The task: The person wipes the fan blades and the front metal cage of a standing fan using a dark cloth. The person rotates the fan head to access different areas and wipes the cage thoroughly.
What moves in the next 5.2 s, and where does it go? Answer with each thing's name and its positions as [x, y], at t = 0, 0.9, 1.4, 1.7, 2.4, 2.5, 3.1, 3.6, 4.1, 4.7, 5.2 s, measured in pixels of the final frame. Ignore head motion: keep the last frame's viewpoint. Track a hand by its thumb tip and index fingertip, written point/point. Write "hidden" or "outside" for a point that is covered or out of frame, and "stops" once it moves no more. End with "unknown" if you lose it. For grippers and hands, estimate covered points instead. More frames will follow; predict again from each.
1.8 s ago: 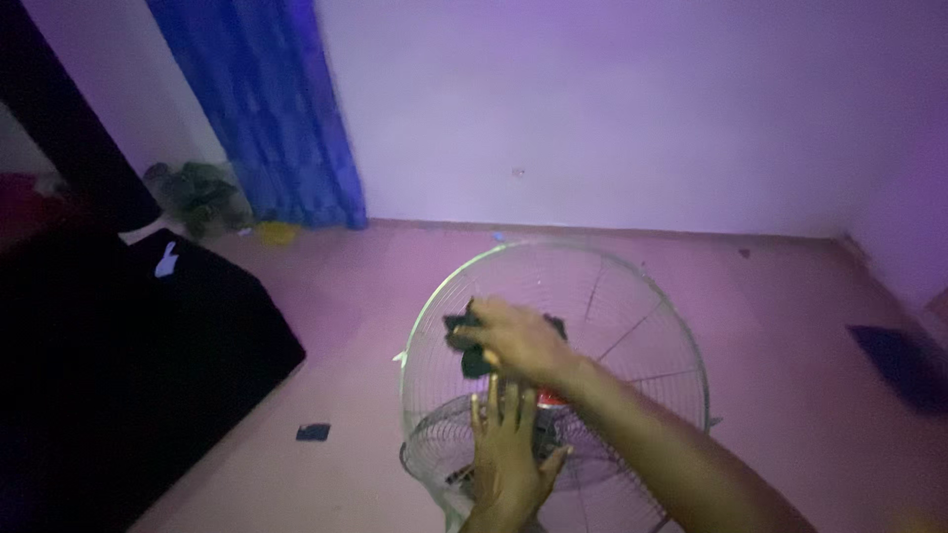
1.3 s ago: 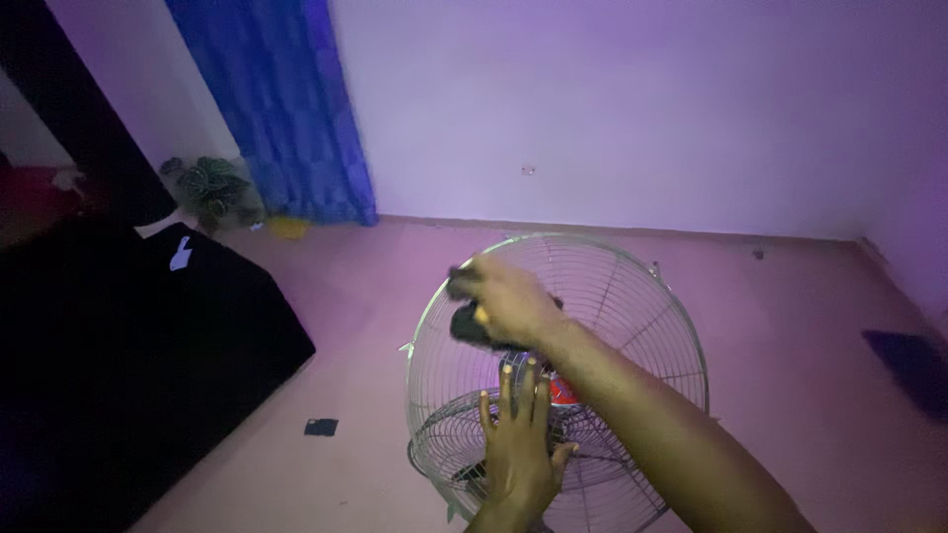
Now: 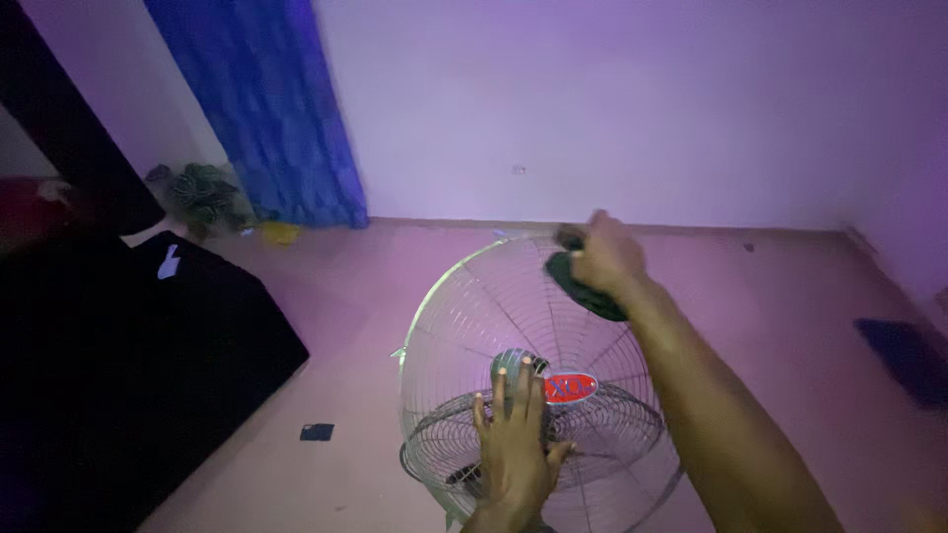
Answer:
dark cloth: [581, 278] [550, 402] [601, 343] [611, 344] [594, 346] [525, 322] [539, 313] [600, 330] [591, 312] [576, 293] [482, 319]
left hand: [570, 451]/[533, 377] [547, 448]/[525, 373] [568, 437]/[526, 368] stops
right hand: [575, 257]/[592, 230] [558, 416]/[544, 366] [611, 356]/[612, 310] [628, 325]/[636, 301] [603, 316]/[605, 299] [542, 326]/[532, 307] [549, 321]/[547, 301] [604, 295]/[608, 279] [593, 277]/[599, 261] [579, 259]/[580, 235] [485, 312]/[463, 296]

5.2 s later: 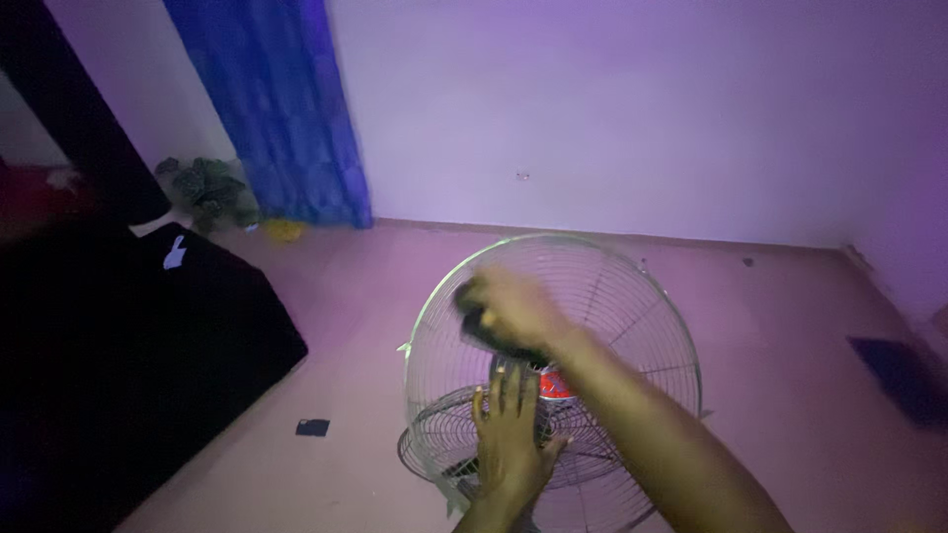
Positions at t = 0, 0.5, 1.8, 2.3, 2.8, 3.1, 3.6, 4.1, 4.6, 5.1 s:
dark cloth: [483, 323] [501, 343] [499, 327] [490, 348] [518, 332] [537, 339] [565, 398] [586, 417] [588, 421] [592, 360]
right hand: [485, 316]/[465, 299] [519, 357]/[490, 337] [496, 345]/[485, 335] [489, 358]/[481, 355] [530, 341]/[514, 339] [551, 350]/[531, 337] [569, 390]/[552, 359] [601, 394]/[593, 367] [606, 406]/[604, 381] [599, 375]/[602, 354]

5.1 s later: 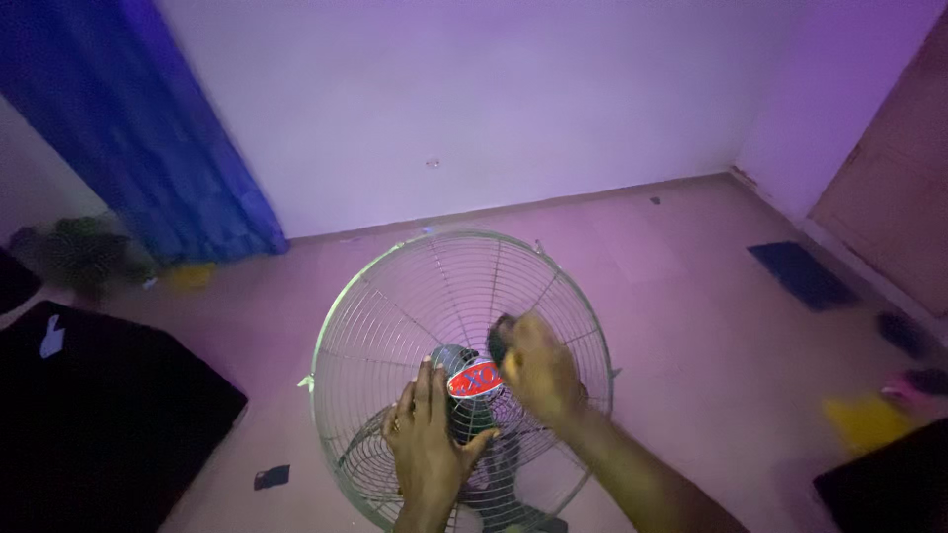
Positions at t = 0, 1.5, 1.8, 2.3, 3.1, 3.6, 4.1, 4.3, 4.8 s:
dark cloth: [502, 341] [492, 399] [496, 382] [492, 407] [484, 408] [501, 370] [493, 346] [474, 368] [499, 302]
round wire fan cage with red badge: [470, 381] [476, 375] [474, 373] [480, 386] [483, 384] [483, 389] [511, 381] [520, 379] [519, 372]
left hand: [499, 439]/[436, 366] [486, 437]/[441, 359] [488, 433]/[439, 362] [455, 417]/[397, 371] [404, 509]/[436, 507] [317, 393]/[342, 412] [387, 346]/[373, 372] [393, 343]/[378, 368] [398, 352]/[384, 375]
right hand: [512, 353]/[511, 333] [505, 429]/[486, 397] [500, 406]/[492, 376] [498, 429]/[488, 386] [478, 425]/[470, 378] [496, 364]/[491, 332] [493, 366]/[492, 337] [485, 388]/[466, 374] [496, 316]/[491, 303]

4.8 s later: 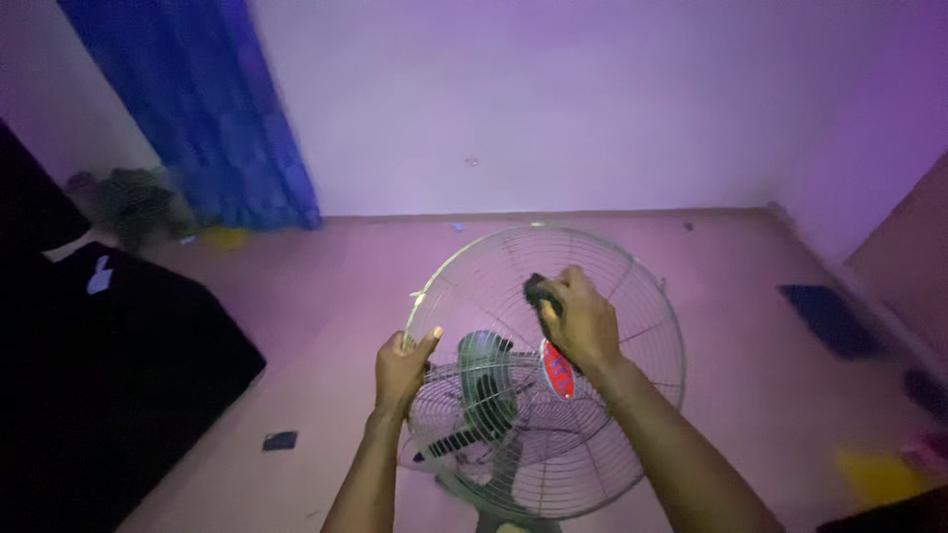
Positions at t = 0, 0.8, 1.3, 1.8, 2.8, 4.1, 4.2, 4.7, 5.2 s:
dark cloth: [542, 299] [518, 283] [505, 311] [504, 305] [526, 307] [524, 309] [529, 302] [488, 315] [482, 320]
right hand: [538, 312]/[534, 299] [521, 290]/[520, 277] [508, 328]/[504, 318] [507, 330]/[498, 313] [523, 308]/[531, 289] [527, 315]/[522, 309] [528, 301]/[531, 286] [495, 324]/[486, 312] [492, 328]/[485, 318]

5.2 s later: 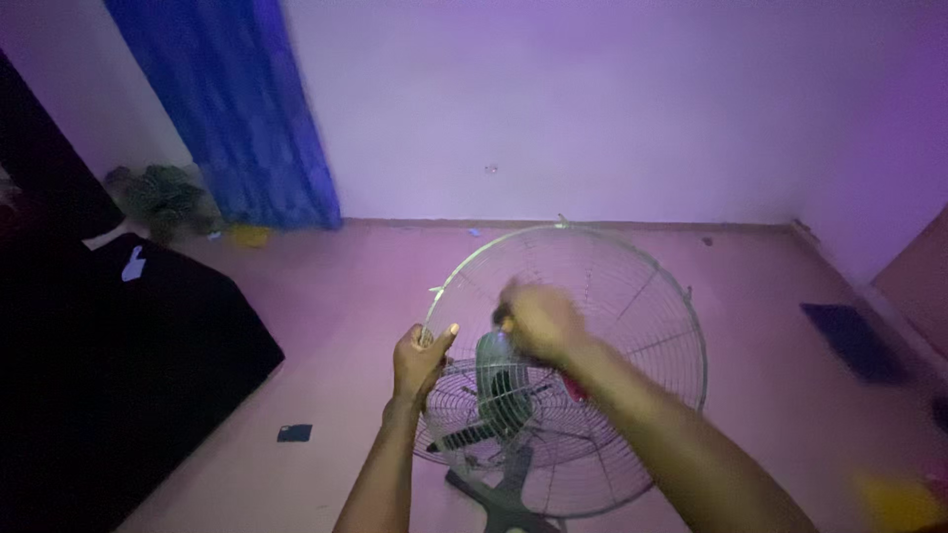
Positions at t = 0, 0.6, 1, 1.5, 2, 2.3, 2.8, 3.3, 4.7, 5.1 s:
dark cloth: [502, 317] [513, 301] [521, 286] [488, 301] [471, 316] [515, 266] [515, 270] [513, 281] [472, 275] [505, 334]
left hand: [455, 329]/[437, 347] [457, 328]/[436, 350] [457, 329]/[436, 352] [455, 331]/[438, 347] [454, 325]/[438, 347] [445, 324]/[435, 347] [442, 325]/[437, 349] [444, 325]/[431, 352] [421, 329]/[435, 348] [423, 325]/[440, 329]
right hand: [512, 325]/[505, 315] [521, 307]/[513, 302] [524, 293]/[518, 291] [498, 315]/[487, 302] [479, 314]/[477, 312] [508, 272]/[509, 266] [512, 265]/[524, 259] [500, 269]/[508, 263] [481, 275]/[490, 281] [438, 327]/[445, 324]

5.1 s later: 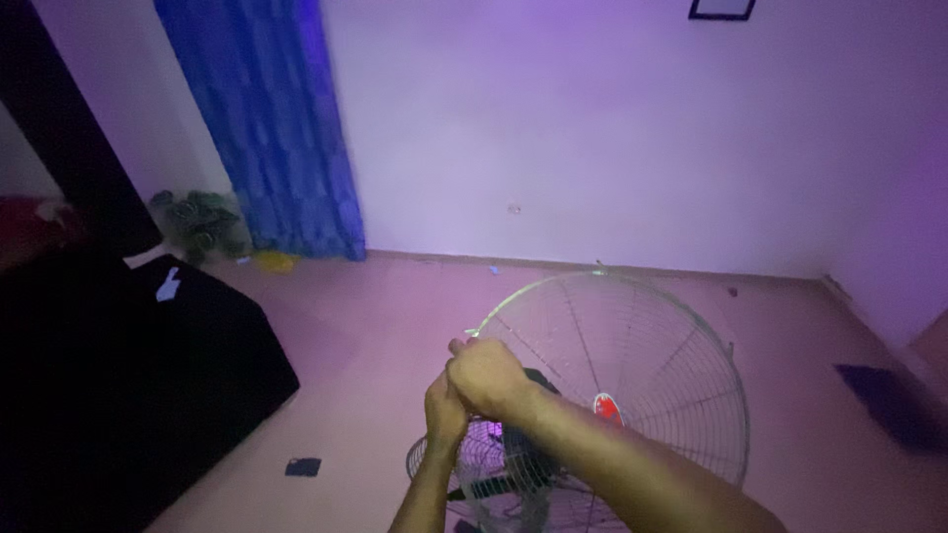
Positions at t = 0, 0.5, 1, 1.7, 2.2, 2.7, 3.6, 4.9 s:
dark cloth: [536, 382] [496, 369] [495, 363] [516, 344] [556, 400] [615, 435] [599, 464] [638, 469]
round wire fan cage with red badge: [603, 422] [600, 420] [599, 420] [599, 433] [588, 448] [566, 468] [560, 469] [546, 478]
left hand: [452, 366]/[469, 370] [451, 370]/[462, 394] [453, 373]/[464, 397] [469, 376]/[471, 405] [499, 384]/[489, 406] [523, 414]/[516, 416] [535, 419]/[514, 433] [539, 419]/[519, 435]
right hand: [469, 369]/[476, 366] [460, 345]/[474, 332] [464, 339]/[475, 337] [496, 307]/[495, 307] [510, 364]/[527, 358] [566, 394]/[566, 395] [564, 418]/[571, 407] [569, 394]/[593, 406]

